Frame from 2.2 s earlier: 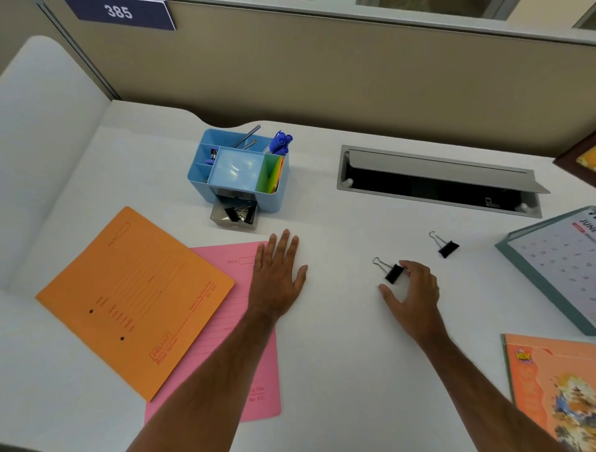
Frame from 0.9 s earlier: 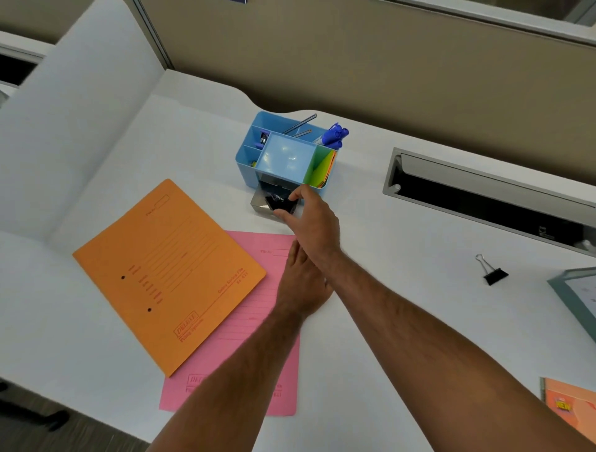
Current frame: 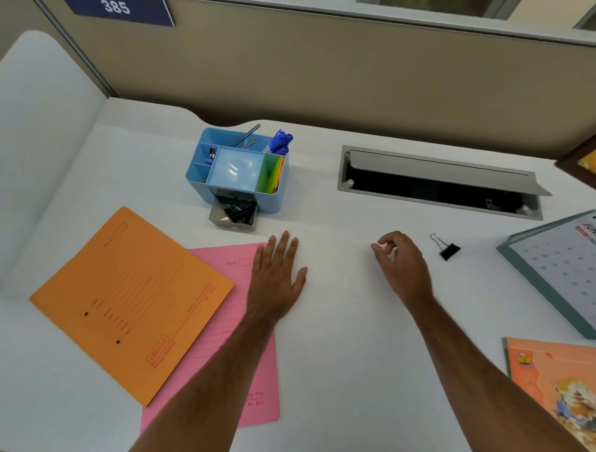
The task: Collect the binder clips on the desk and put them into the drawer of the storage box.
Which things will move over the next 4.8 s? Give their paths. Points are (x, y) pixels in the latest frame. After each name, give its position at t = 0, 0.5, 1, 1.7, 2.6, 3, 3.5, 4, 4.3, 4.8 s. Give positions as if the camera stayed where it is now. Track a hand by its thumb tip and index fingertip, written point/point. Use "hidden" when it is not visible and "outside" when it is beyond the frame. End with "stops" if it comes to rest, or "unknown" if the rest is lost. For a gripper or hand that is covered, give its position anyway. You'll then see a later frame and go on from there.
black binder clip: (448, 250) (444, 250) (402, 230) (236, 213) hidden hidden hidden hidden hidden hidden
small translucent grey drawer: (234, 214) (234, 214) (234, 214) (234, 214) (234, 214) (234, 214) (233, 211) (236, 209) (234, 205) (236, 199)
left hand: (301, 269)/(292, 239) (300, 268)/(292, 239) (301, 268)/(291, 238) (302, 264)/(286, 238) (297, 262)/(291, 244) (259, 254)/(258, 242) (227, 223)/(232, 220) (216, 213)/(229, 214) (216, 202)/(225, 202) (219, 191)/(230, 192)
right hand: (376, 246)/(382, 246) (439, 261)/(450, 246) (399, 235)/(409, 227) (243, 216)/(255, 219) (242, 234)/(241, 213) (247, 224)/(244, 206) (251, 198)/(246, 182) (247, 197)/(239, 177) (251, 198)/(239, 177) (253, 198)/(240, 176)

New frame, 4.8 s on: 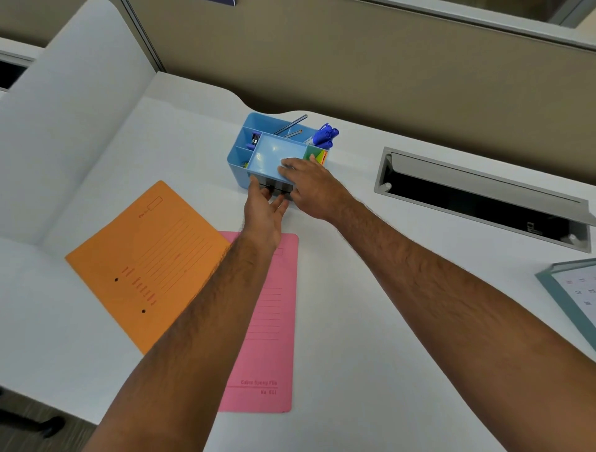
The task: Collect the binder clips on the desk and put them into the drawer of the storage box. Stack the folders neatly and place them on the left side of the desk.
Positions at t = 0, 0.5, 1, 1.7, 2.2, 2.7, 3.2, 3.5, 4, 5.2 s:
orange folder: (158, 271) (158, 271) (158, 271) (159, 275) (178, 268) (340, 307) (420, 358) (418, 340) (423, 364) (446, 398)
pink folder: (268, 324) (268, 324) (268, 324) (268, 324) (268, 324) (268, 324) (268, 324) (268, 324) (239, 322) (320, 378)
left hand: (259, 177)/(268, 180) (268, 189)/(264, 189) (217, 262)/(206, 256) (147, 312)/(129, 320) (142, 312)/(137, 295) (271, 350)/(265, 314) (344, 357)/(349, 344) (309, 338)/(306, 324) (230, 342)/(177, 317) (259, 339)/(265, 325)
right hand: (291, 189)/(281, 165) (298, 194)/(279, 167) (315, 277)/(298, 254) (261, 320)/(248, 287) (257, 304)/(279, 268) (399, 344)/(410, 306) (448, 388)/(456, 381) (455, 383)/(459, 353) (450, 382)/(466, 363) (444, 408)/(448, 370)

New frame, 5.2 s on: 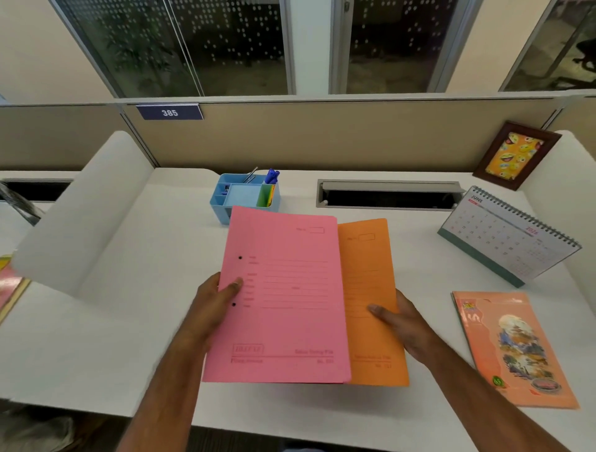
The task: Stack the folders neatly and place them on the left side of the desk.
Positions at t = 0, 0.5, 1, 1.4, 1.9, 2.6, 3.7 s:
orange folder: (369, 296) (391, 286) (426, 250) (443, 262) (441, 263) (354, 277) (236, 287)
pink folder: (283, 296) (325, 296) (357, 248) (378, 272) (369, 268) (302, 267) (186, 282)
left hand: (240, 278)/(243, 273) (282, 285)/(282, 280) (307, 258)/(298, 245) (325, 269)/(307, 247) (321, 282)/(311, 266) (264, 279)/(254, 262) (155, 292)/(152, 277)
right hand: (369, 303)/(373, 286) (373, 292)/(370, 276) (390, 274)/(395, 259) (392, 279)/(406, 257) (390, 287)/(404, 267) (347, 295)/(348, 280) (224, 306)/(234, 277)

